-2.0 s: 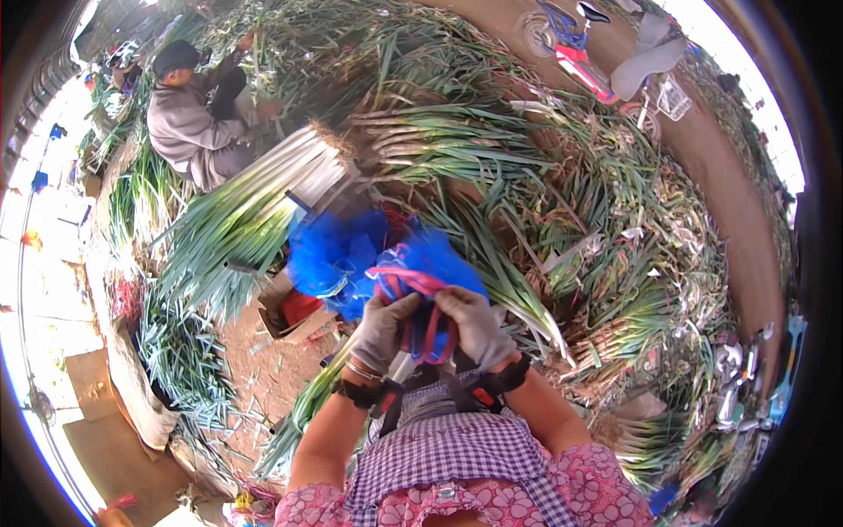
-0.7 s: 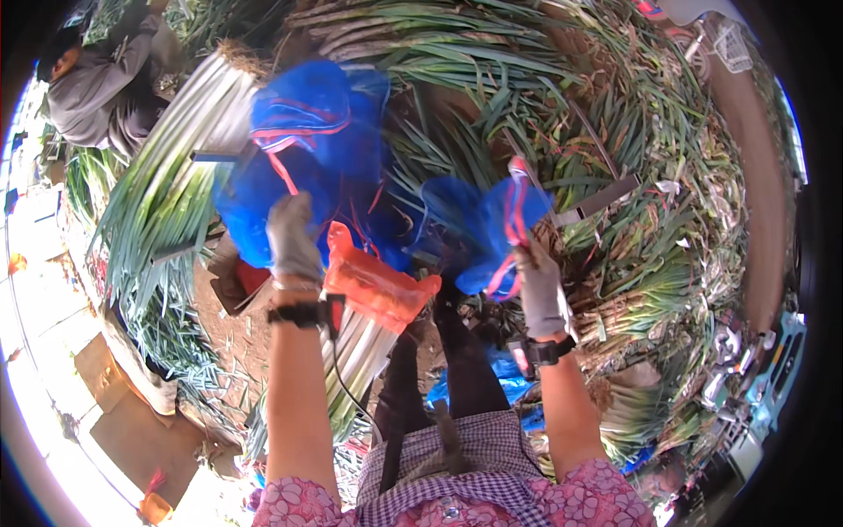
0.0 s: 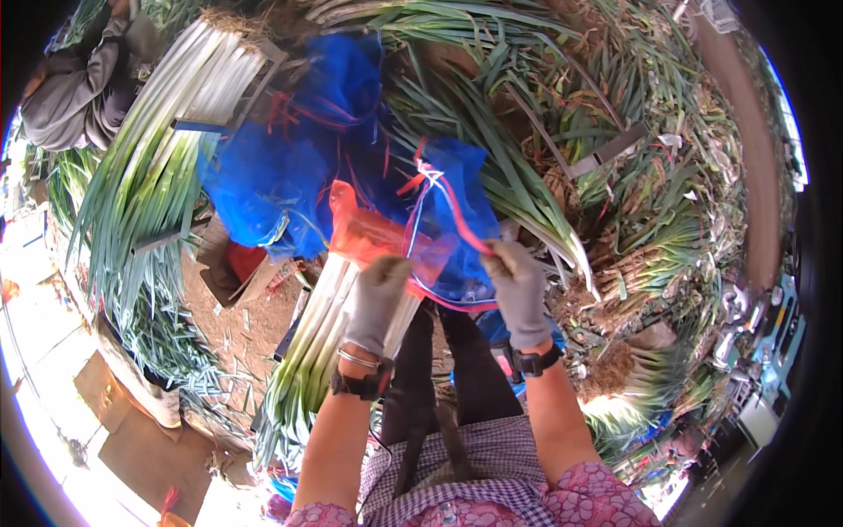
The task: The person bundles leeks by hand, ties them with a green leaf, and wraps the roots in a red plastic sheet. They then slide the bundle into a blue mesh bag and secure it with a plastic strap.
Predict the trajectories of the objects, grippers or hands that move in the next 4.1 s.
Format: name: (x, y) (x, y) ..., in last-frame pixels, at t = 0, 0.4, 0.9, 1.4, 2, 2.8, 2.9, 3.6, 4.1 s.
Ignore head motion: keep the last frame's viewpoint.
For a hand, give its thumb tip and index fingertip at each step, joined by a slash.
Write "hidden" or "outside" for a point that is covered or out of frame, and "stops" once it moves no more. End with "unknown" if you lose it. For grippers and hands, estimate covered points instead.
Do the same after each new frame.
blue mesh bag with red drawstring: (448, 224) (450, 209) (452, 181) (381, 214) (385, 214) (371, 280) (364, 282) (379, 284) (373, 290)
left hand: (412, 264)/(407, 267) (409, 183)/(423, 185) (388, 221)/(364, 186) (233, 175)/(240, 180) (303, 198)/(315, 197) (290, 331)/(292, 316) (284, 331)/(286, 315) (278, 283)/(263, 262) (301, 294)/(299, 294)
right hand: (486, 257)/(489, 245) (513, 273)/(519, 252) (553, 206)/(531, 191) (504, 339)/(493, 349) (487, 270)/(476, 275) (411, 350)/(411, 351) (406, 346)/(408, 344) (428, 301)/(428, 292) (421, 340)/(419, 334)

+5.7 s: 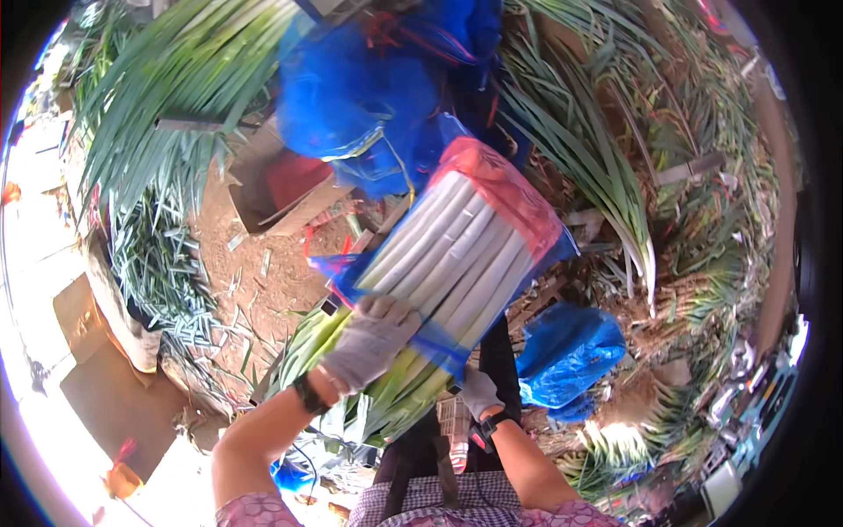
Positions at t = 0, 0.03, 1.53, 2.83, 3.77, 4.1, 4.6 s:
blue mesh bag with yellow drawstring: hidden hidden (311, 105) (338, 63) (407, 55) (453, 21) (453, 75)
left hand: (402, 331)/(413, 316) (404, 335)/(417, 321) (368, 327)/(358, 307) (369, 94)/(353, 83) (440, 81)/(439, 83) (428, 32)/(443, 19) (403, 182)/(402, 150)
right hand: (459, 375)/(462, 374) (458, 374)/(461, 373) (516, 263)/(524, 242) (456, 5)/outside (490, 113)/(486, 116) (571, 92)/(555, 91) (581, 107)/(548, 100)

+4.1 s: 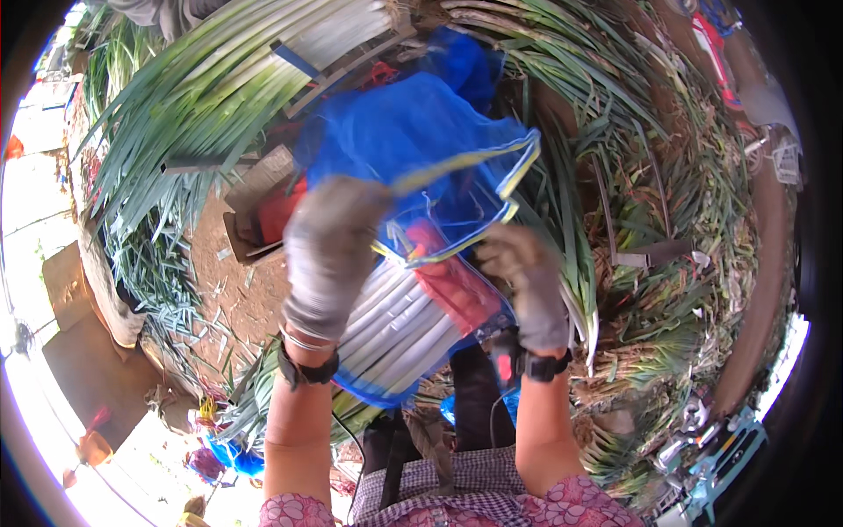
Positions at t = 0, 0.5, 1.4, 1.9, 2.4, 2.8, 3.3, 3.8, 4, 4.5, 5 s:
blue mesh bag with yellow drawstring: (421, 165) (425, 188) (454, 229) (481, 331) (555, 154) (470, 227) (418, 280) (418, 290) (419, 292) (432, 303) (412, 304)
left hand: (383, 213)/(396, 206) (368, 272)/(371, 247) (358, 199)/(374, 202) (408, 421)/(430, 423) (402, 54)/(433, 59) (395, 206)/(400, 219) (310, 311)/(312, 301) (321, 295)/(327, 287) (321, 285)/(325, 279) (372, 272)/(372, 272) (316, 290)/(318, 282)
right hand: (505, 246)/(498, 236) (517, 251)/(494, 235) (520, 326)/(505, 323) (550, 254)/(548, 262) (682, 265)/(669, 266) (510, 321)/(505, 318) (400, 393)/(404, 379) (432, 366)/(435, 357) (409, 389)/(411, 378) (470, 339)/(471, 329) (440, 362)/(440, 353)

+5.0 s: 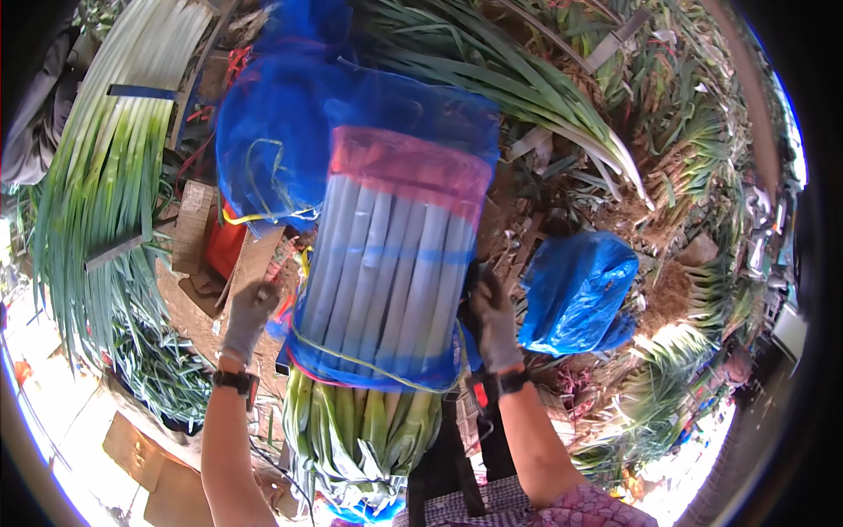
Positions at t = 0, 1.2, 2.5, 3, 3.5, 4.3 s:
blue mesh bag with yellow drawstring: (398, 237) (396, 259) (413, 252) stops
left hand: (286, 293)/(283, 283) (275, 337)/(274, 339) (347, 349)/(334, 337) (343, 362)/(330, 340) (311, 339)/(291, 316) (303, 353)/(275, 328)
right hand: (481, 288)/(477, 278) (492, 304)/(484, 308) (543, 363)/(533, 357) (574, 343)/(588, 339) (582, 395)/(597, 398) (565, 446)/(570, 442)

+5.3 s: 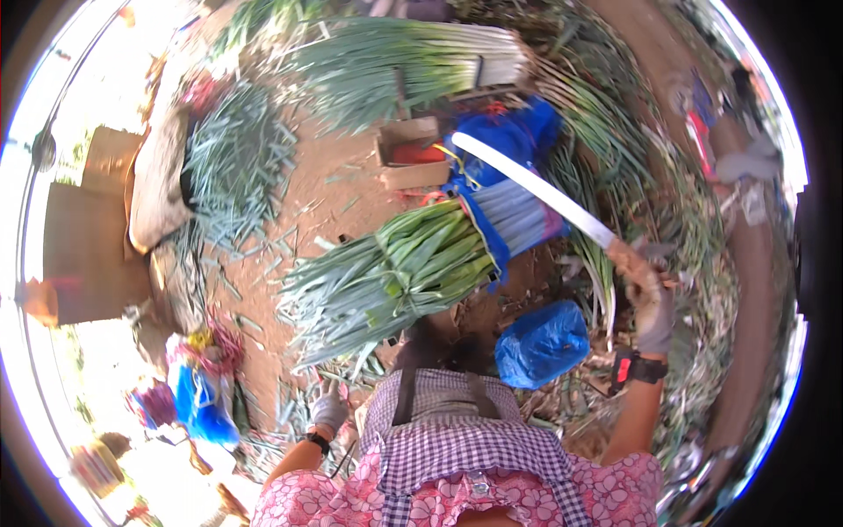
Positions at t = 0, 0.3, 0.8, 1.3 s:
long knife with wooden handle: (553, 198) (393, 267) (347, 245) (354, 237)
left hand: (346, 401)/(336, 378) (351, 390)/(342, 374) (360, 341)/(338, 324) (366, 290)/(371, 277)
right hand: (648, 271)/(642, 267) (474, 285)/(456, 297) (395, 284)/(391, 274) (391, 293)/(392, 256)

